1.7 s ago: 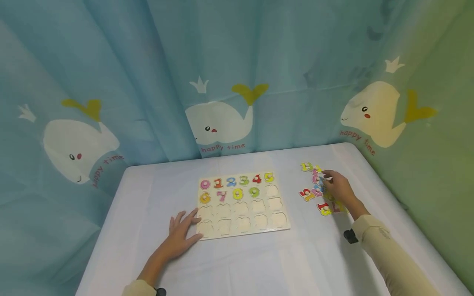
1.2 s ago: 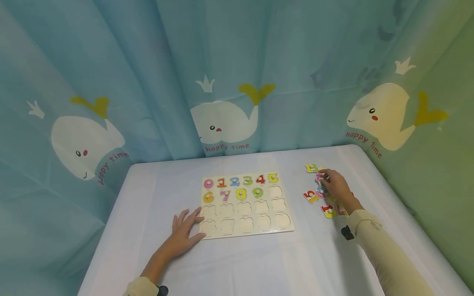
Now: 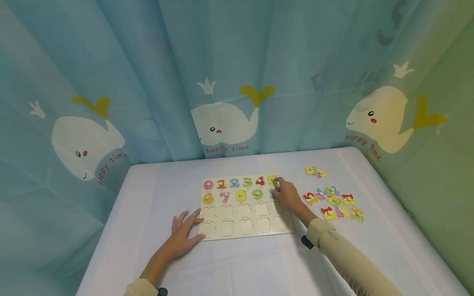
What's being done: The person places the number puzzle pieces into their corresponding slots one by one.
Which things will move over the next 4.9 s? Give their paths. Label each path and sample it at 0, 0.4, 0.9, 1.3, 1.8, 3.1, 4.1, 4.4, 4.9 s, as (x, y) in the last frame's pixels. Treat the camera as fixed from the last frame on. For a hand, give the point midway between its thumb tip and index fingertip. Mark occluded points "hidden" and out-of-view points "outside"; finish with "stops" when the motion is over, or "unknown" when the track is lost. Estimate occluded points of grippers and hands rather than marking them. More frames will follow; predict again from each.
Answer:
yellow and red number 11 piece: (348, 199) (348, 199) (348, 199) (348, 199) (348, 199) (336, 191) (241, 206) (220, 209) (207, 211)
right hand: (274, 186) (274, 186) (275, 187) (283, 184) (309, 185) (333, 187) (237, 204) (216, 209) (205, 209)

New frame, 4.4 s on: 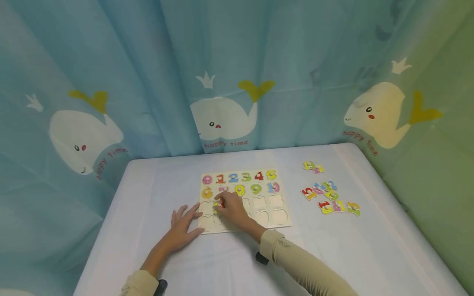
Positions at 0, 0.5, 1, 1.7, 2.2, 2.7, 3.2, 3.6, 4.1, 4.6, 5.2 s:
yellow and red number 11 piece: (219, 204) (206, 206) stops
green and blue number 12 piece: (330, 186) (330, 186) (330, 186) (330, 186) (330, 186) (330, 186) (330, 186) (326, 184) (317, 181) (277, 189) (240, 205)
right hand: (215, 204) (204, 204) (203, 204) (231, 190) (273, 179) (316, 176) (334, 184) (328, 182) (316, 176) (278, 186) (238, 201)

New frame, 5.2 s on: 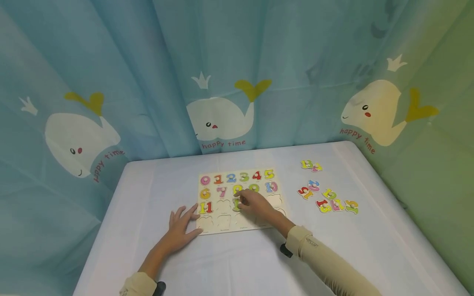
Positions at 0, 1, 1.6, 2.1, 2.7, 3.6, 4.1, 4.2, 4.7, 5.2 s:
green and blue number 12 piece: (238, 205) (221, 205) stops
yellow and green number 13 piece: (307, 164) (307, 164) (307, 164) (307, 164) (306, 163) (284, 169) (249, 202) (246, 203) (240, 204) (238, 204)
right hand: (237, 201) (220, 204) (232, 195) (283, 174) (309, 163) (284, 165) (249, 197) (245, 199) (239, 201) (236, 202)

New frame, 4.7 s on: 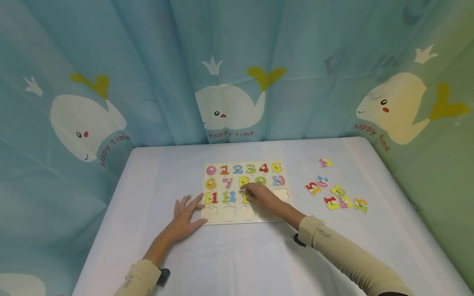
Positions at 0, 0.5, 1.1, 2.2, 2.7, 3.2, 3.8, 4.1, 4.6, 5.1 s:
pink and yellow number 14 piece: (325, 163) (325, 163) (325, 163) (317, 164) (279, 184) (262, 197) stops
right hand: (244, 195) (241, 195) (282, 167) (320, 161) (277, 181) (262, 194) (260, 195) (260, 195) (276, 189) (298, 188)

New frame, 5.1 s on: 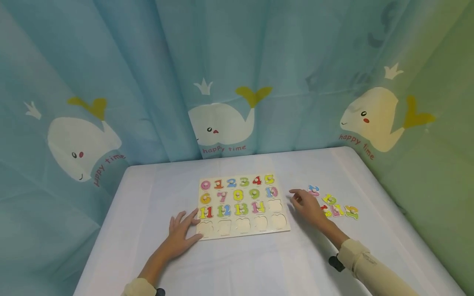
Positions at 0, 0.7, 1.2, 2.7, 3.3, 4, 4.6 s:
yellow and red number 15 piece: (306, 198) (306, 198) (306, 198) (275, 205) stops
right hand: (291, 197) (317, 194) (317, 194) (274, 201) (273, 200) (273, 200) (313, 200)

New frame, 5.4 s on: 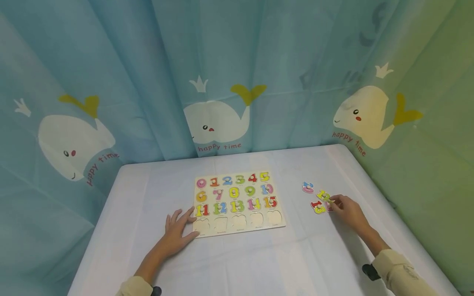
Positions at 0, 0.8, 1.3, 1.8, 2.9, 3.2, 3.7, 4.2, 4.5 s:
green and orange number 16 piece: hidden hidden hidden (342, 205) (249, 207) (219, 221) (201, 223) stops
right hand: (332, 203) (325, 194) (331, 190) (343, 204) (247, 205) (220, 216) (201, 218) (202, 215) (233, 200)

